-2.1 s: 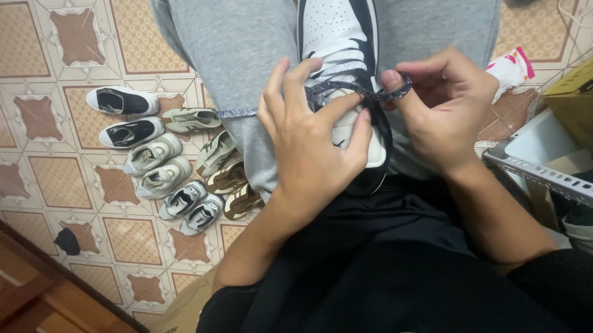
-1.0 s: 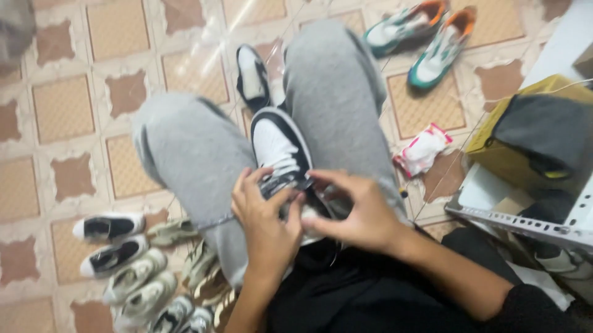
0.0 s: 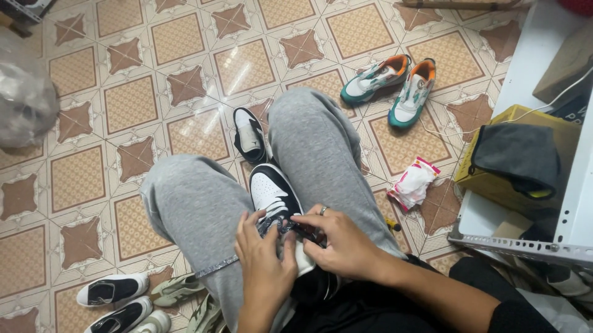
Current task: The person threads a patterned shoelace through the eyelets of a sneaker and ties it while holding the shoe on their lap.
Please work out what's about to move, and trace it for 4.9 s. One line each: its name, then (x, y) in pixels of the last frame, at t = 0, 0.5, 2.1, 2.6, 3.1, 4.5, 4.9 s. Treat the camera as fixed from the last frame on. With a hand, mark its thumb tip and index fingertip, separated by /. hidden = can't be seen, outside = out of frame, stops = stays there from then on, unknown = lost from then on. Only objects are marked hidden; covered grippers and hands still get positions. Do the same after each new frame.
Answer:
patterned shoelace: (278, 224) (278, 233) (268, 234) (267, 233) (268, 237) (274, 223) (266, 224)
left hand: (291, 234)/(289, 230) (288, 245)/(288, 247) unknown
right hand: (305, 241)/(290, 217) (300, 236)/(290, 221) (300, 241)/(292, 222) (293, 241)/(291, 223) (300, 247)/(295, 224) (301, 232)/(294, 217) (299, 227)/(294, 218)

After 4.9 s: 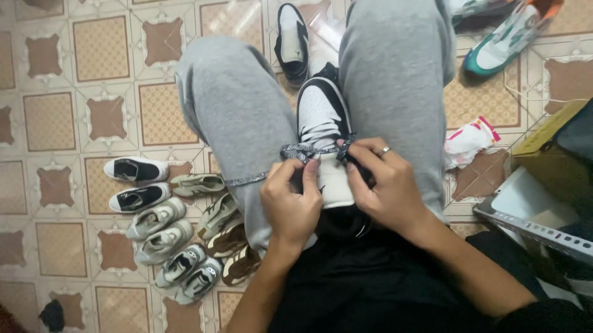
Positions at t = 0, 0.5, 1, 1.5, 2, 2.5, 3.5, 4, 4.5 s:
black and white sneaker: (327, 148) (318, 147) (312, 141) (310, 137) (307, 143) (313, 145) (319, 151) (319, 152) (301, 157)
patterned shoelace: (310, 151) (315, 151) (324, 144) (318, 141) (304, 149) (319, 146) (325, 173) (313, 188) (298, 206)
left hand: (312, 161)/(308, 171) (328, 167)/(318, 169) (334, 160)/(331, 153) (330, 182)/(336, 178) (325, 196)/(326, 196) (313, 244)/(315, 248) outside unknown
right hand: (347, 164)/(343, 152) (347, 158)/(345, 146) (347, 161)/(346, 143) (347, 162)/(340, 144) (334, 160)/(330, 142) (342, 152)/(335, 140) (348, 152)/(343, 141) (351, 162)/(345, 147) (312, 192)/(302, 179)

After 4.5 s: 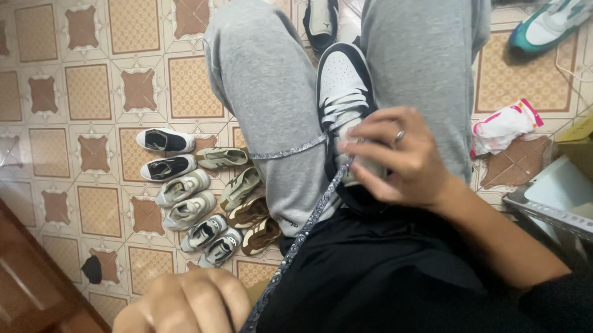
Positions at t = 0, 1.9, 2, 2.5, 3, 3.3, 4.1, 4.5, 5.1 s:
black and white sneaker: (347, 118) (325, 115) (321, 114) (334, 115) (334, 115) (334, 115) (338, 107) (335, 115) (337, 113)
patterned shoelace: (341, 172) (335, 108) (324, 113) (317, 126) (346, 115) (364, 122) (350, 97) (336, 102) (333, 99)
left hand: outside (341, 168)/(323, 141) (333, 160)/(315, 137) (316, 137)/(314, 134) (298, 143)/(300, 140) (321, 151)/(314, 151) (328, 140)/(319, 148) (330, 129)/(323, 146) (320, 129)/(315, 148)
right hand: (351, 161)/(342, 147) (385, 101)/(354, 115) (359, 112)/(332, 122) (337, 116)/(323, 120) (388, 59)/(391, 66) (405, 62)/(427, 55) (401, 63)/(414, 53) (357, 141)/(365, 137) (347, 153)/(346, 134)

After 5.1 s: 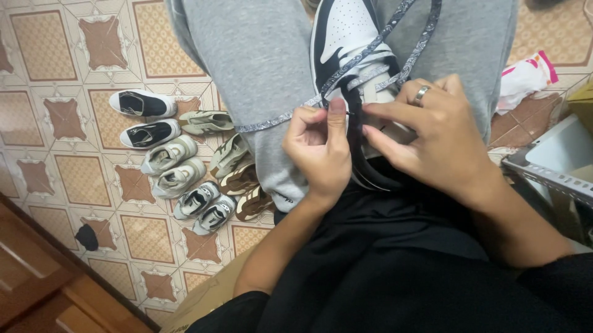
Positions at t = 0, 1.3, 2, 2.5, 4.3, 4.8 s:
black and white sneaker: (365, 85) (361, 86) (353, 91) (352, 90) (370, 103) (365, 96)
patterned shoelace: (354, 63) (342, 95) (350, 96) (338, 93) hidden hidden
left hand: (336, 103)/(329, 125) (372, 133)/(349, 118) (359, 126)/(350, 112) (345, 123)/(339, 109) (355, 119)/(348, 107) (350, 119)/(346, 102)
right hand: (366, 130)/(367, 108) (373, 123)/(371, 118) (381, 123)/(395, 133) (353, 125)/(357, 115) unknown

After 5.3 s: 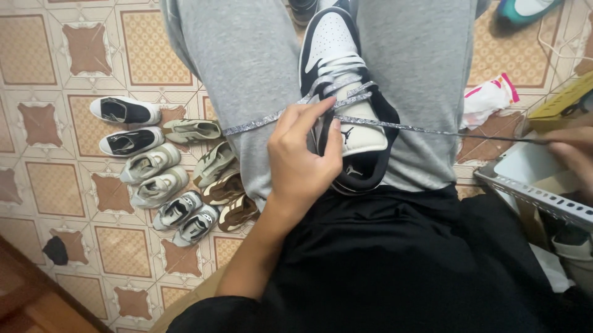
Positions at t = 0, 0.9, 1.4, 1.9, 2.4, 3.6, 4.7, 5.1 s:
patterned shoelace: (363, 121) (353, 132) (354, 140) (363, 144) (362, 143) (364, 138) (363, 143) (367, 139)
left hand: (335, 122)/(333, 97) (354, 135)/(338, 102) (341, 128)/(337, 101) (346, 132)/(369, 111) (344, 127)/(368, 109) (351, 140)/(348, 98) (330, 134)/(340, 139) (332, 128)/(337, 136)
right hand: (554, 141)/(542, 136) (366, 152)/(365, 114) (363, 161)/(356, 119) (367, 162)/(365, 124) (383, 153)/(401, 146) (430, 155)/(456, 182) (380, 140)/(387, 125) (385, 140)/(392, 127)

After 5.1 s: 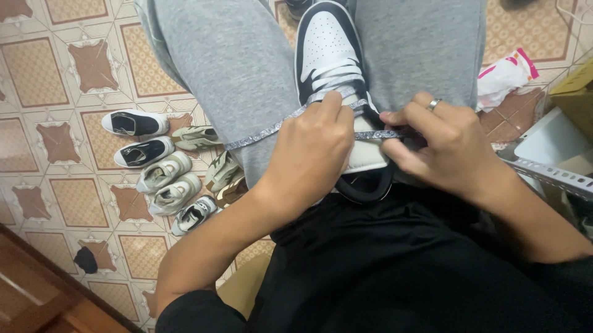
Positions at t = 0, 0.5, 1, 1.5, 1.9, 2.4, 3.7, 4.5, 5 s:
black and white sneaker: (340, 96) (338, 98) (336, 100) (335, 100) (332, 96) (341, 93) (340, 65) (337, 70) (337, 71)
patterned shoelace: (369, 135) (352, 132) (356, 135) (358, 129) (378, 115) (370, 103) (353, 106) (350, 113) (350, 112)
left hand: (332, 127)/(337, 134) (330, 139)/(324, 124) (329, 139)/(327, 134) (352, 142)/(339, 122) (363, 130)/(359, 121) (338, 123)/(327, 118) (373, 122)/(360, 111) stops
right hand: (389, 134)/(395, 120) (399, 133)/(378, 129) (402, 145)/(416, 144) (451, 119)/(435, 111) (518, 64)/(520, 45) (433, 82)/(429, 78) (377, 92)/(398, 97) stops

